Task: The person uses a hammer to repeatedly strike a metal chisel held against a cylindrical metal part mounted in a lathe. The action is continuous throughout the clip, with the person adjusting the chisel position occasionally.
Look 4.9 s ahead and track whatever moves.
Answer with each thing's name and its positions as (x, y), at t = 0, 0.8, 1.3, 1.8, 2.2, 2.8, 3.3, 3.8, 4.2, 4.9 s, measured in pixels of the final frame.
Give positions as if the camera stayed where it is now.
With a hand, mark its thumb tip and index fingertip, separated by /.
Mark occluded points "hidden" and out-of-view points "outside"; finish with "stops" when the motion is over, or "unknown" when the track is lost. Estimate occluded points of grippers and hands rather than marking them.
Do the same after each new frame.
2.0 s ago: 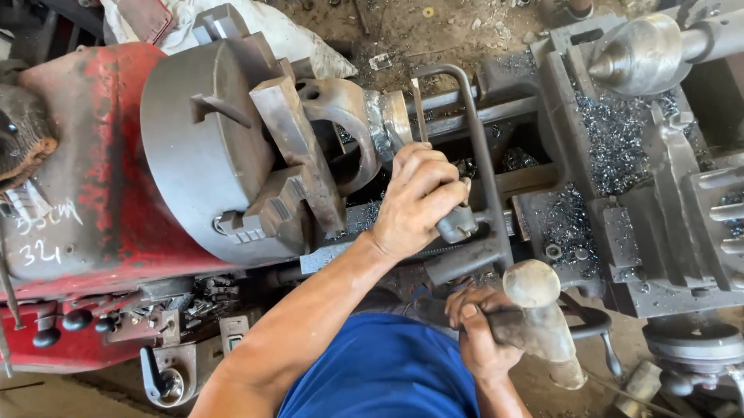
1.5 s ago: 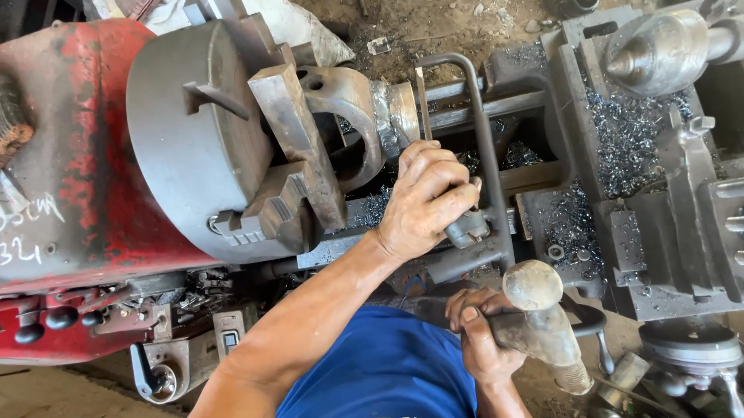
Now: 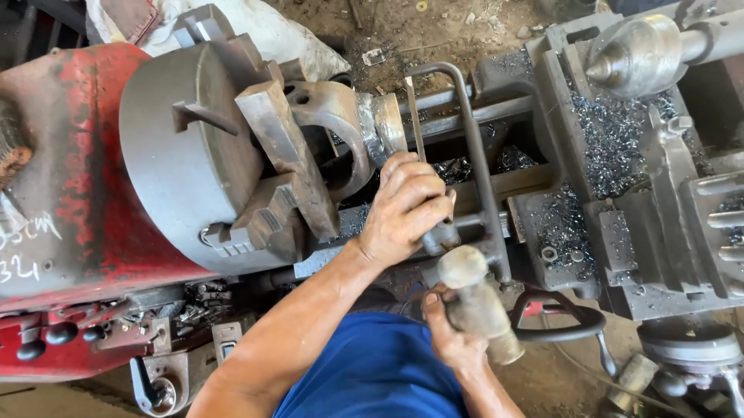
ball-peen hammer: (474, 307) (550, 332) (547, 335) (541, 321) (542, 321) (524, 300) (521, 316) (529, 324) (537, 325) (562, 369)
thick-handled chisel tool: (436, 232) (455, 231) (447, 230) (443, 223) (446, 221) (445, 205) (434, 229) (436, 225) (435, 224) (438, 214)
left hand: (456, 191)/(451, 203) (476, 201)/(464, 210) (460, 195)/(457, 209) (476, 214)/(454, 202) (462, 182)/(453, 198) (465, 172)/(454, 180) (457, 199)/(440, 201) (438, 180)/(441, 199) (442, 179)/(442, 194) (472, 203)/(447, 186)
right hand: (435, 298)/(434, 298) (477, 329)/(496, 337) (472, 327)/(492, 332) (468, 320)/(488, 322) (470, 318)/(489, 320) (461, 299)/(481, 300) (457, 319)/(477, 318) (461, 324)/(481, 323) (465, 322)/(485, 322) (480, 341)/(498, 345)

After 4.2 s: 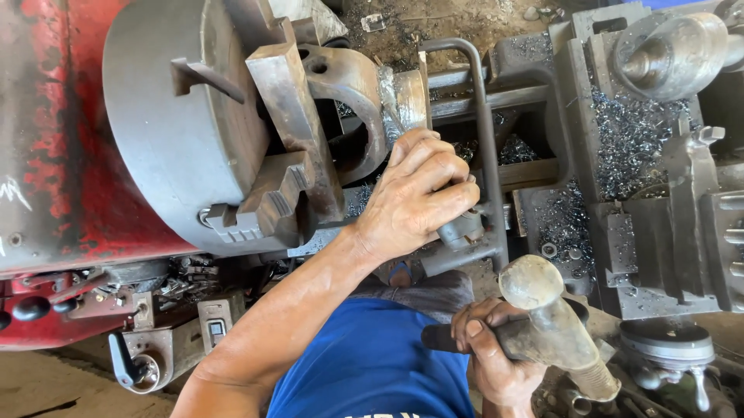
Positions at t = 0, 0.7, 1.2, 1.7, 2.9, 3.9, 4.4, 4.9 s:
ball-peen hammer: (546, 332) (573, 379) (475, 294) (511, 353) (546, 280) (598, 319) (614, 272) (564, 240)
thick-handled chisel tool: (458, 225) (465, 216) (465, 209) (453, 219) (474, 180) (487, 147) (504, 142) (481, 155)
left hand: (470, 179)/(468, 194) (504, 209)/(475, 187) (492, 195)/(473, 190) (471, 187)/(461, 194) (450, 179)/(470, 156) (460, 161)/(475, 138) (467, 162)/(488, 125) (466, 165)/(477, 149)
right hand: (473, 323)/(493, 325) (490, 346)/(509, 351) (431, 297)/(435, 295) (444, 304)/(438, 325) (471, 286)/(491, 284) (487, 297)/(514, 300) (505, 282)/(529, 282) (487, 269)/(507, 276)

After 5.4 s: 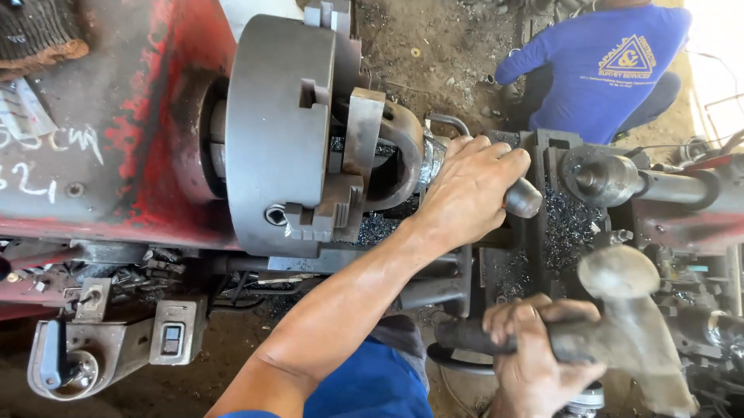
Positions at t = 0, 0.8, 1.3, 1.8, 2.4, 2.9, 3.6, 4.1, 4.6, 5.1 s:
ball-peen hammer: (616, 334) (523, 297) (520, 320) (530, 326) (523, 319) (523, 324) (532, 306) (504, 333) (504, 354) (511, 334)
thick-handled chisel tool: (518, 196) (402, 66) (441, 76) (465, 68) (488, 94) (462, 104) (418, 47) (420, 107) (422, 167) (424, 228)
lathe chuck with clamped metal yoke: (285, 135) (285, 135) (285, 135) (285, 135) (285, 135) (285, 135) (285, 135) (220, 131) (238, 137) (263, 137)
left hand: (488, 199)/(509, 181) (485, 56)/(435, 26) (474, 55)/(461, 81) (459, 44)/(486, 70) (477, 62)/(489, 88) (454, 82)/(471, 96) (457, 56)/(432, 73) (282, 35)/outside (274, 40)/outside (480, 197)/(422, 207)
right hand: (511, 306)/(527, 316) (478, 314)/(490, 320) (486, 346)/(497, 353) (502, 352)/(513, 358) (498, 346)/(508, 353) (495, 351)/(503, 353) (501, 335)/(511, 348) (482, 362)/(497, 400) (486, 385)/(491, 410) (487, 362)/(488, 372)

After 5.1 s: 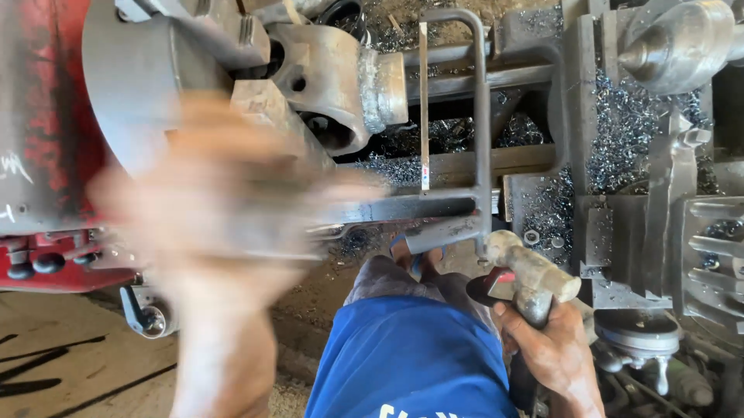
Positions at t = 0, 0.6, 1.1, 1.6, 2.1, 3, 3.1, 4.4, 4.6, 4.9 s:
ball-peen hammer: (532, 274) (542, 292) (556, 293) (628, 306) (586, 246) (669, 299) (673, 296) (595, 263) (621, 284) (602, 274)
thick-handled chisel tool: (256, 215) (496, 207) (476, 190) (508, 146) (505, 145) (511, 131) (512, 131) (495, 151) (492, 153) (489, 152)
left hand: (338, 156)/(264, 185) (485, 192)/(494, 193) (449, 176)/(472, 166) (477, 169)/(494, 133) (474, 162)/(488, 135) (484, 161)/(499, 108) (478, 155)/(495, 112) (469, 168)/(479, 140) (463, 170)/(475, 143) (460, 166)/(475, 141)
right hand: (500, 306)/(503, 315) (501, 314)/(510, 338) (508, 309)/(519, 313) (527, 299)/(549, 292) (504, 269)/(525, 266) (561, 292)/(588, 288) (557, 287)/(587, 283) (495, 260)/(510, 260) (515, 277)/(539, 277) (500, 270)/(523, 269)

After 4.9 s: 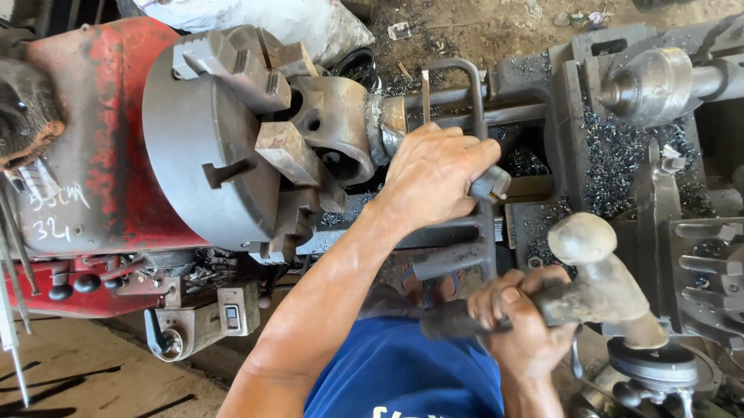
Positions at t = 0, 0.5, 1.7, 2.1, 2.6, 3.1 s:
ball-peen hammer: (593, 293) (587, 293) (598, 277) (615, 289) (603, 282) (594, 285)
thick-handled chisel tool: (487, 182) (490, 184) (494, 180) (520, 192) (478, 188) (497, 172)
left hand: (462, 195)/(474, 172) (487, 193)/(483, 174) (477, 179)/(484, 161) (533, 184)/(517, 158) (476, 175)/(476, 166) (492, 180)/(484, 147)
right hand: (498, 289)/(519, 289) (513, 304)/(531, 303) (496, 278)/(519, 275) (537, 308)/(552, 304) (526, 309)/(541, 303) (513, 305)/(532, 299)

